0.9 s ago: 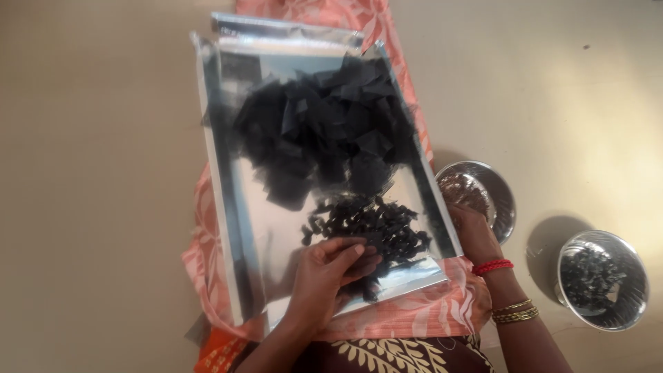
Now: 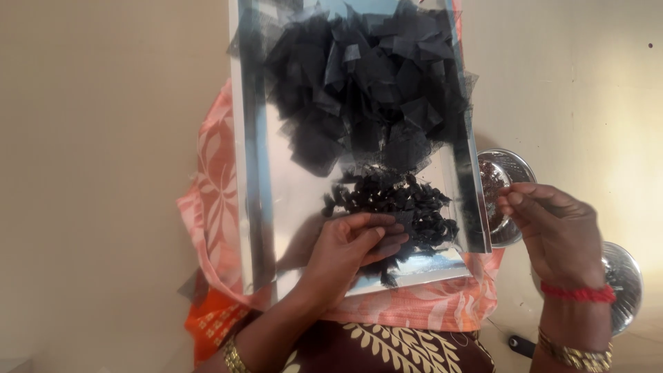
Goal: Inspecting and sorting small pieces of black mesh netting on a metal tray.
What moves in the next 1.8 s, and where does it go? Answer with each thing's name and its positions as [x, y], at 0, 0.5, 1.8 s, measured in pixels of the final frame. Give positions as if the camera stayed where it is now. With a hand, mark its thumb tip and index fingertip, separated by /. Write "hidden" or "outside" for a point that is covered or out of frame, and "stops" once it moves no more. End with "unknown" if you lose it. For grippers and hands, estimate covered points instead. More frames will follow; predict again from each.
small square of black mesh netting: [395, 225] [379, 239] [388, 230]
right hand: [520, 199]/[520, 190] [400, 239]/[391, 223] [471, 214]/[470, 209]

